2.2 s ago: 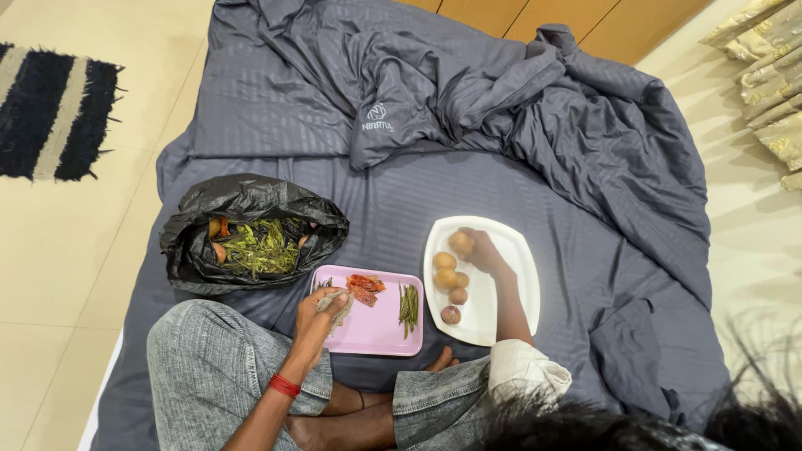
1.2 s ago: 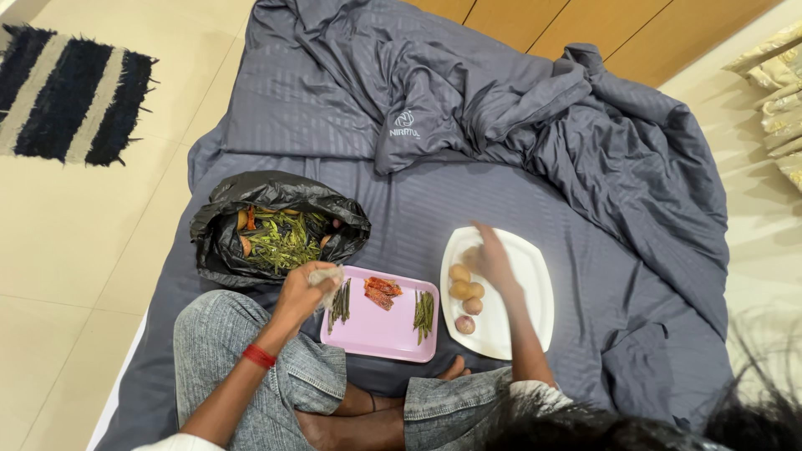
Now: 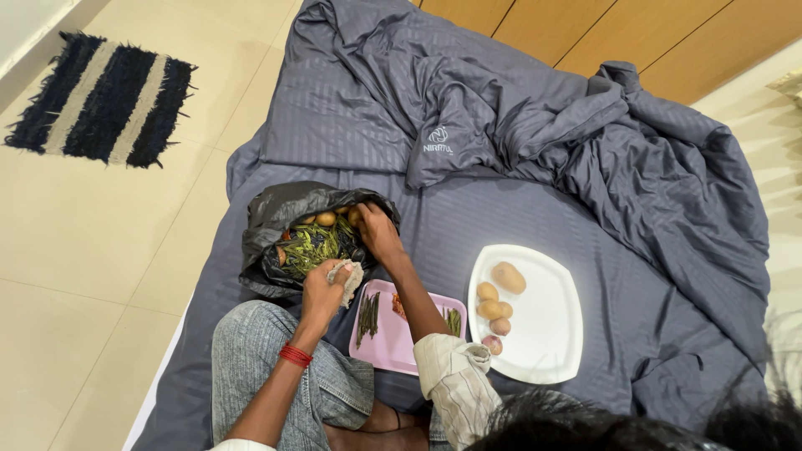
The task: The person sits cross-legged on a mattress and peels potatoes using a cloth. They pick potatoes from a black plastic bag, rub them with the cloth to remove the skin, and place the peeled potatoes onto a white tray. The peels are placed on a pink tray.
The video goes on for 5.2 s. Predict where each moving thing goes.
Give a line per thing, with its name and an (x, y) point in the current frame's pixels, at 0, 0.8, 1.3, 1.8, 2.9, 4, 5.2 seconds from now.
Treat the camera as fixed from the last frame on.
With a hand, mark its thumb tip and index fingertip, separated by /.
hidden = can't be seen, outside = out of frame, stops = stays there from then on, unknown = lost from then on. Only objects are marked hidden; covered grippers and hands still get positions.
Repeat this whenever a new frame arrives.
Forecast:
small grey cloth: (347, 278) (348, 280) (358, 289) (427, 347) (432, 352) (425, 351) (438, 359)
small round potato: (353, 215) (357, 223) (394, 272) (429, 348) stops
left hand: (349, 267)/(349, 266) (350, 269)/(350, 269) (364, 283)/(366, 273) (422, 356)/(432, 337) (423, 355)/(434, 333) (423, 354)/(437, 332) (425, 366)/(445, 348)
right hand: (361, 223)/(355, 206) (362, 225)/(359, 206) (396, 266)/(396, 258) (447, 328)/(422, 335) (445, 336)/(429, 340) (449, 330)/(428, 329) (445, 334)/(435, 331)

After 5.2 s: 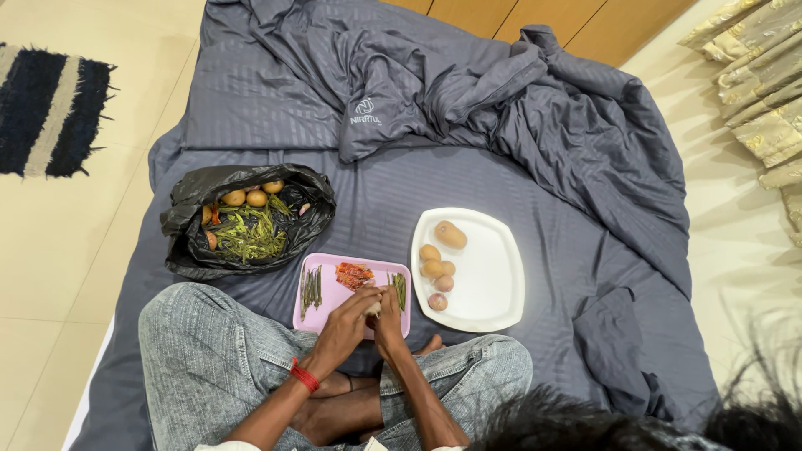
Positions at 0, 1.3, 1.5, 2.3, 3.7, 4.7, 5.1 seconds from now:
small grey cloth: (372, 306) (376, 305) (357, 301) (371, 306) (355, 299) stops
left hand: (361, 314)/(377, 295) (364, 314)/(381, 293) (363, 296)/(371, 286) (362, 312)/(376, 296) (361, 296)/(366, 291) stops

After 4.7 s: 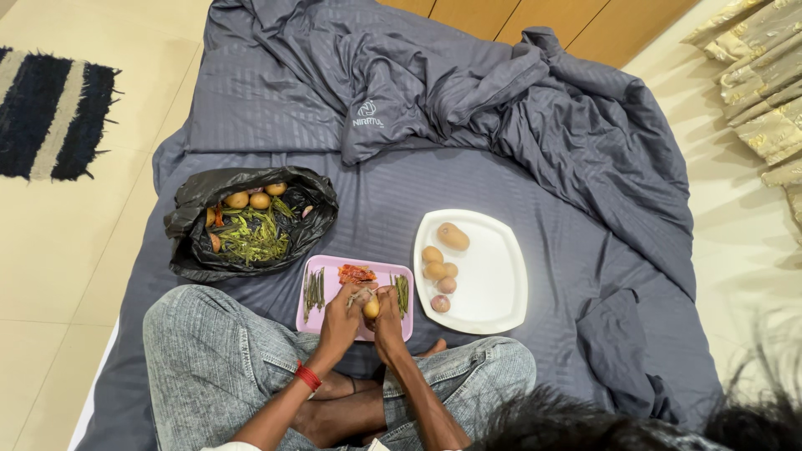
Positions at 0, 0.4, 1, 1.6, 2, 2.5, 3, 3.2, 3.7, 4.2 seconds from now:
small round potato: (371, 308) (371, 307) (375, 308) (367, 307) (372, 308) (373, 309) (373, 307) (369, 306) (440, 401) (474, 421)
right hand: (385, 293)/(376, 299) (384, 290)/(374, 296) (387, 293)/(370, 294) (381, 292)/(373, 296) (385, 293)/(375, 292) (387, 292)/(372, 297) (385, 293)/(373, 295) (382, 291)/(373, 296) (440, 412)/(432, 392) (478, 430)/(481, 404)

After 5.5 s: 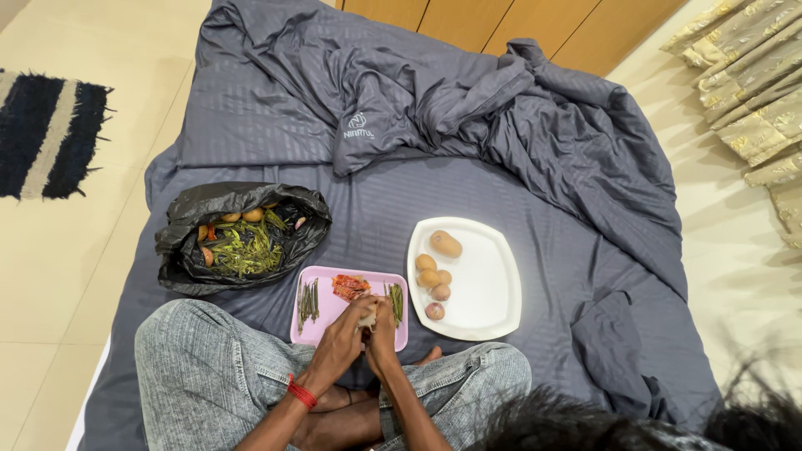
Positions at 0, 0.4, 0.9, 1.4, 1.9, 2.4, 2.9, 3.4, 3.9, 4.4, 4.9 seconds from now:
small grey cloth: (367, 319) (372, 322) (368, 321) (371, 324) (371, 326) (355, 317) (362, 316) (364, 318) (353, 314) (350, 320) (365, 318)
left hand: (355, 328)/(369, 302) (358, 328)/(372, 303) (358, 329)/(370, 304) (360, 330)/(375, 308) (360, 330)/(372, 316) (360, 317)/(367, 307) (357, 320)/(367, 307) (361, 321)/(372, 303) (359, 312)/(365, 309) (358, 318)/(362, 309) (360, 324)/(366, 310)
right hand: (385, 302)/(370, 302) (381, 305)/(371, 300) (382, 304)/(372, 302) (383, 309)/(375, 303) (383, 308)/(374, 306) (385, 305)/(364, 312) (380, 311)/(368, 314) (380, 310)/(368, 318) (378, 310)/(368, 313) stops

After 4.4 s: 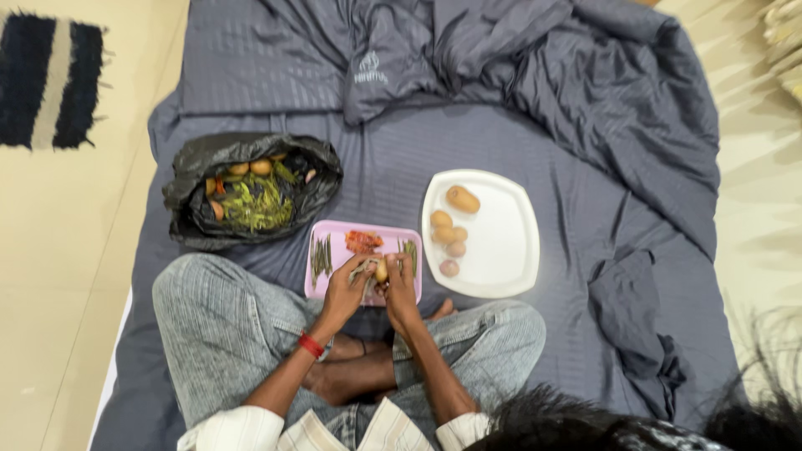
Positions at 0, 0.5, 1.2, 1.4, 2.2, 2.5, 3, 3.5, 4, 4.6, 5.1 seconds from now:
small grey cloth: (365, 268) (380, 268) (379, 264) (388, 268) (368, 256) (391, 270) (389, 269) (388, 268) (374, 260) (385, 266) (387, 266)
left hand: (373, 267)/(377, 258) (375, 273)/(382, 259) (377, 266)/(382, 255) (378, 276)/(392, 253) (374, 250)/(373, 250) (382, 272)/(392, 261) (379, 272)/(393, 252) (381, 272)/(394, 253) (377, 261)/(382, 251) (382, 269)/(392, 252) (383, 270)/(394, 252)

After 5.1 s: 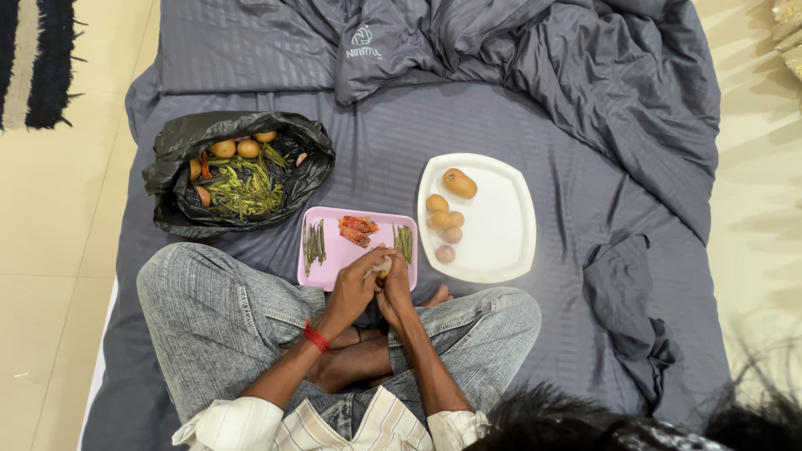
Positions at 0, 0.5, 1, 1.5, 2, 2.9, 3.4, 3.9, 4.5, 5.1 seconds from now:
small grey cloth: (380, 266) (363, 257) (366, 256) (365, 256) (365, 257) (386, 269) (386, 271) (377, 269) (379, 266) (388, 270)
left hand: (376, 271)/(386, 251) (369, 253)/(371, 252) (369, 256)/(371, 251) (367, 258)/(369, 255) (370, 253)/(375, 245) (376, 274)/(389, 258) (378, 276)/(389, 254) (376, 273)/(386, 252) (370, 271)/(383, 254) (379, 275)/(394, 253)

